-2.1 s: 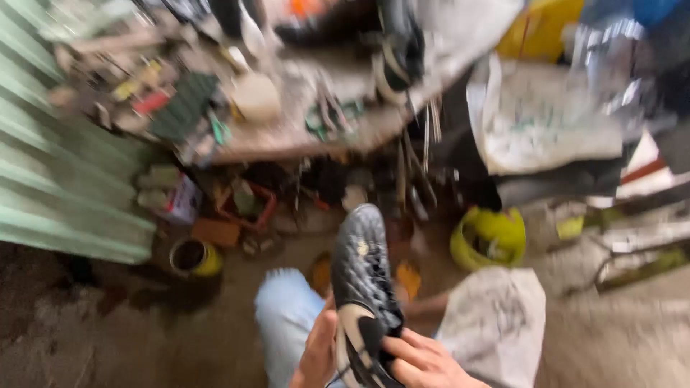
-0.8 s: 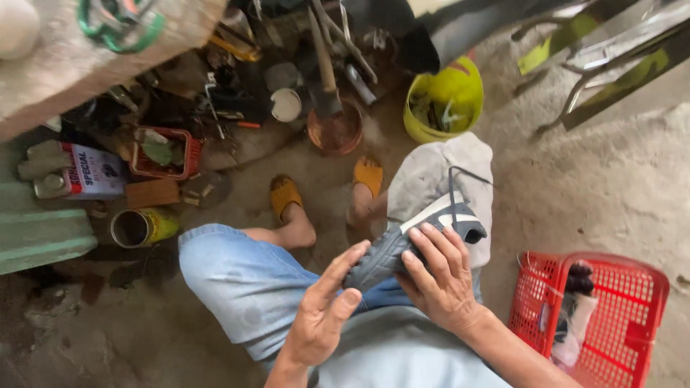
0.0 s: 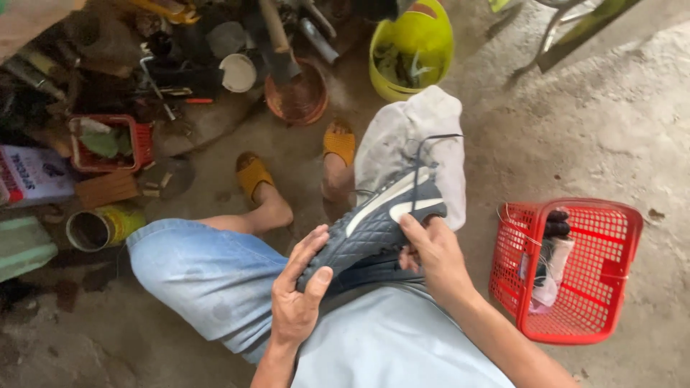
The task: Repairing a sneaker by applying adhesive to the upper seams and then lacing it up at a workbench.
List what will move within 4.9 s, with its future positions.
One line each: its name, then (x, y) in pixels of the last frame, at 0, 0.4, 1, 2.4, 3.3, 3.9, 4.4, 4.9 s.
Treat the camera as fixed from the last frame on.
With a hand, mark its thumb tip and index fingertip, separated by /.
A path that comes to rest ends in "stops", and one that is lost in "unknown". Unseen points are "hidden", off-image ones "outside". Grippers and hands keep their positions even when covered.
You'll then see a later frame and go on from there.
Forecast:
black sneaker with white swoosh: (372, 228) (362, 235) (313, 252) (464, 179) (406, 145) (446, 114) (423, 155) (375, 215)
small white glue bottle: outside outside outside outside hidden hidden outside (260, 234)
left hand: (328, 268)/(326, 237) (301, 279)/(300, 223) (276, 281)/(265, 220) (309, 241)/(302, 195) unknown
right hand: (404, 217)/(420, 236) (351, 273)/(363, 275) (316, 289)/(334, 254) (433, 199)/(452, 183) (394, 161)/(412, 151) (431, 133)/(446, 113) (424, 216)/(431, 174) (363, 296)/(427, 274)

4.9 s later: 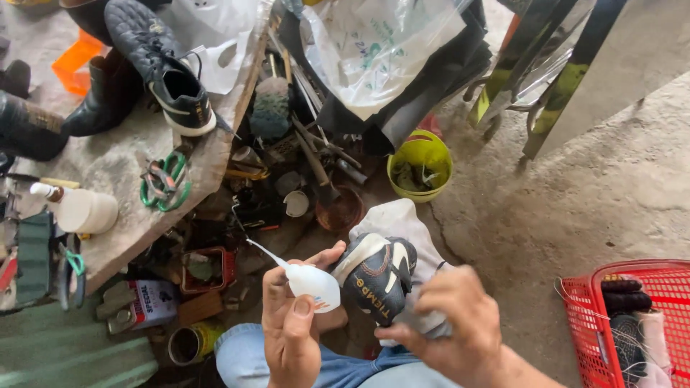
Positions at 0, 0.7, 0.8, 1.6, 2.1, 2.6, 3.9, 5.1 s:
black sneaker with white swoosh: (377, 278) (393, 264) (395, 259) (386, 239) (385, 241) (388, 241) (426, 229) (443, 222)
small white glue bottle: (310, 287) (292, 298) (297, 308) (317, 288) (329, 276) (323, 276) (345, 238) (361, 218)
left hand: (306, 295)/(309, 271) (300, 319)/(282, 284) (305, 330)/(276, 287) (316, 313)/(291, 285) (329, 305)/(305, 274) (324, 300)/(299, 276) (373, 279)/(354, 260) (398, 268)/(379, 250)
right hand: (379, 335)/(415, 313) (407, 312)/(388, 219) (406, 298)/(389, 214) (384, 266)/(381, 198) (382, 271)/(379, 203) (386, 270)/(384, 202) (447, 247)/(450, 181) (465, 218)/(482, 170)

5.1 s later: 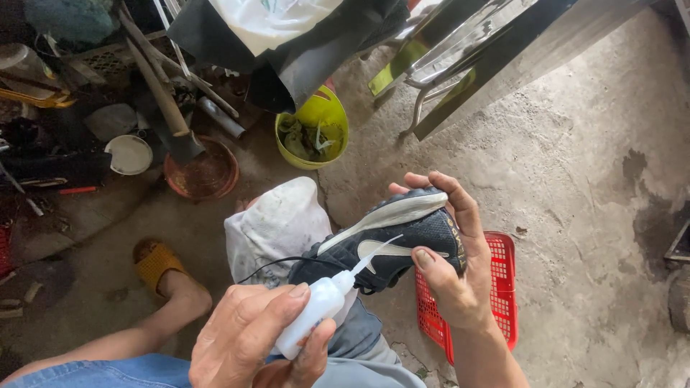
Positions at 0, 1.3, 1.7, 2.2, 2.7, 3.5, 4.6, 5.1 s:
black sneaker with white swoosh: (383, 246) (382, 250) (387, 264) (377, 280) (397, 293) (334, 334) (197, 318) (180, 316)
small white glue bottle: (313, 315) (313, 306) (125, 312) outside outside hidden hidden hidden
left hand: (327, 322)/(299, 298) (332, 316)/(307, 291) (163, 315)/(151, 276) outside outside outside/(266, 341) (136, 281)/(191, 273) (134, 290)/(147, 265)
right hand: (418, 249)/(432, 178) (415, 259)/(430, 185) (416, 284)/(431, 202) (399, 304)/(407, 217) (418, 331)/(409, 221) (347, 368)/(343, 324) (185, 331)/(185, 332) (180, 330)/(183, 335)

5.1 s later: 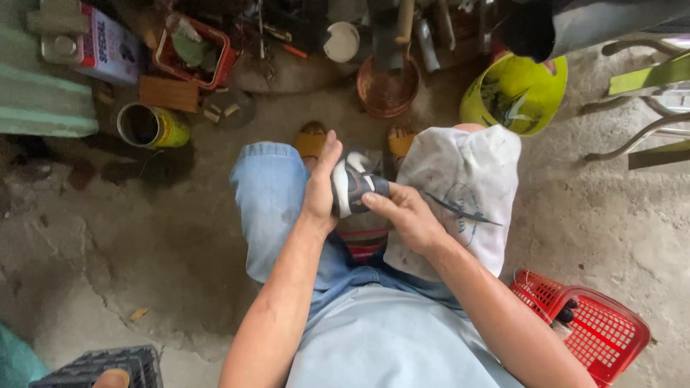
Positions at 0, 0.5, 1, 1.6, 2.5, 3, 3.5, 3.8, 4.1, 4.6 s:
black sneaker with white swoosh: (358, 185) (368, 167) (363, 155) (363, 155) (374, 197) (373, 183) (369, 208) (370, 206) (370, 204) (367, 261)
left hand: (342, 143)/(346, 133) (352, 140)/(370, 133) (337, 140)/(344, 127) (325, 131)/(332, 129) (346, 149)/(386, 159) (339, 132)/(383, 156) (348, 137)/(375, 141) (351, 135)/(381, 147) (349, 137)/(376, 141) (359, 195)/(380, 142)
right hand: (362, 194)/(357, 200) (351, 199)/(351, 206) (376, 220)/(372, 218) (368, 197)/(371, 206) (374, 178)/(372, 186) (363, 193)/(359, 195) (373, 164)/(374, 178) (365, 191)/(364, 189) (362, 187)/(361, 186) (400, 213)/(379, 202)

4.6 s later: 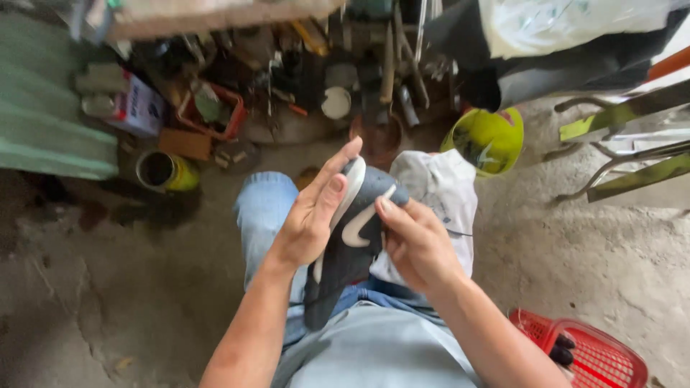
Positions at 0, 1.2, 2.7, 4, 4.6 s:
black sneaker with white swoosh: (350, 239) (373, 234) (352, 223) (466, 280) (463, 283)
left hand: (342, 179)/(358, 145) (297, 216)/(322, 186) (340, 278)/(322, 233) (347, 200)/(320, 170) (407, 283)/(383, 245)
right hand: (375, 200)/(360, 195) (350, 301)/(356, 288) (359, 287)/(364, 292) (443, 303)/(453, 298) (446, 284)/(448, 292)

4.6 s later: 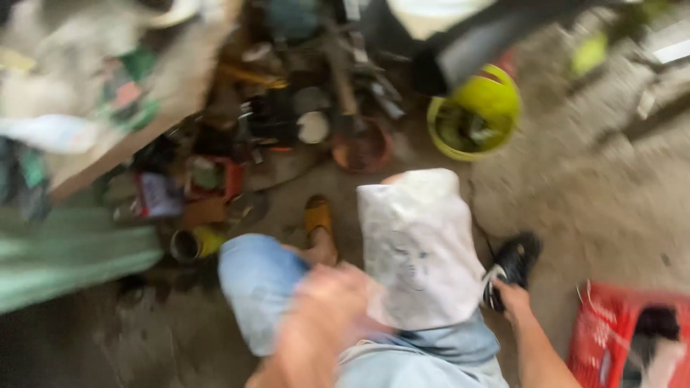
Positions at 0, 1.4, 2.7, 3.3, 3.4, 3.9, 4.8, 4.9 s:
black sneaker with white swoosh: (511, 269) (314, 280) (313, 279) (317, 277) (323, 272) (318, 277) (315, 284) (319, 285)
left hand: (392, 330)/(360, 293) (330, 322)/(292, 279) (326, 334)/(306, 321) (327, 315)/(316, 321) (324, 314)/(315, 324) (315, 322)/(311, 326) (323, 323)/(316, 334) (329, 320)/(322, 335)
right hand: (490, 277)/(497, 283) (348, 333)/(332, 324) (324, 314)/(331, 305) (348, 300)/(327, 296) (354, 289)/(346, 278) (340, 309)/(336, 298) (398, 250)/(406, 253) (394, 252)/(401, 252)

